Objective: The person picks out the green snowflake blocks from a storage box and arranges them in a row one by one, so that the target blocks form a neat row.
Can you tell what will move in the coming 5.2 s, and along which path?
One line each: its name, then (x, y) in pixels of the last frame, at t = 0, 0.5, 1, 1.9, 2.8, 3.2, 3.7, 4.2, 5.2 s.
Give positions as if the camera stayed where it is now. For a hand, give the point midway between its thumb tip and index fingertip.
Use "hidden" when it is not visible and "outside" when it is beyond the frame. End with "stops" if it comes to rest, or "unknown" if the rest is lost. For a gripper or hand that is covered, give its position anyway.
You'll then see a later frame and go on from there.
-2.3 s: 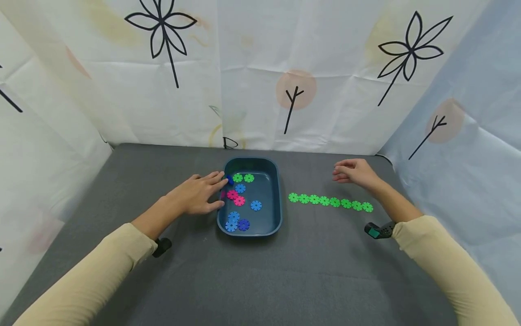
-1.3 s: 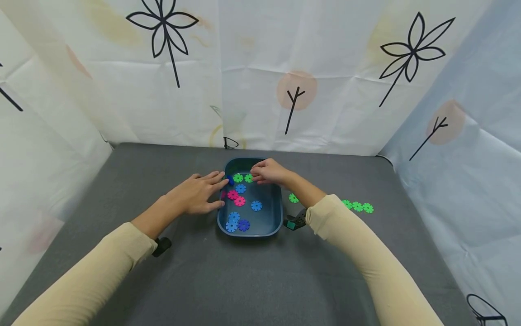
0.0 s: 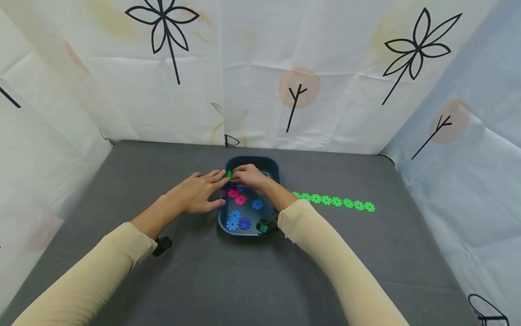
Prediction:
green snowflake block: (230, 176) (230, 173) (231, 173) (243, 168) (318, 181) (352, 188) (378, 202) (383, 209) (381, 208)
right hand: (231, 174) (229, 175) (230, 174) (246, 167) (322, 178) (355, 184) (383, 197) (388, 205) (386, 205)

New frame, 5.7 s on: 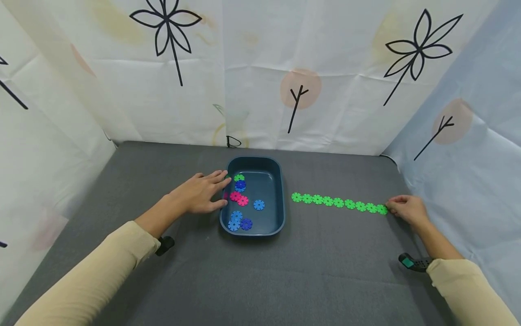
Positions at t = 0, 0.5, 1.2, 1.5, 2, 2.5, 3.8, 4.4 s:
right hand: (388, 204) (370, 175) (296, 150) (273, 148) (251, 159) (245, 168) (231, 178) (234, 180)

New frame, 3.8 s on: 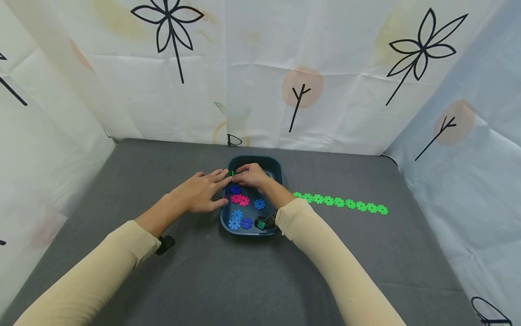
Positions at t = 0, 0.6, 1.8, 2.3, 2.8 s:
green snowflake block: (232, 174) (236, 179) (312, 168) (360, 184) (391, 200)
right hand: (232, 176) (234, 179) (312, 167) (365, 180) (395, 198)

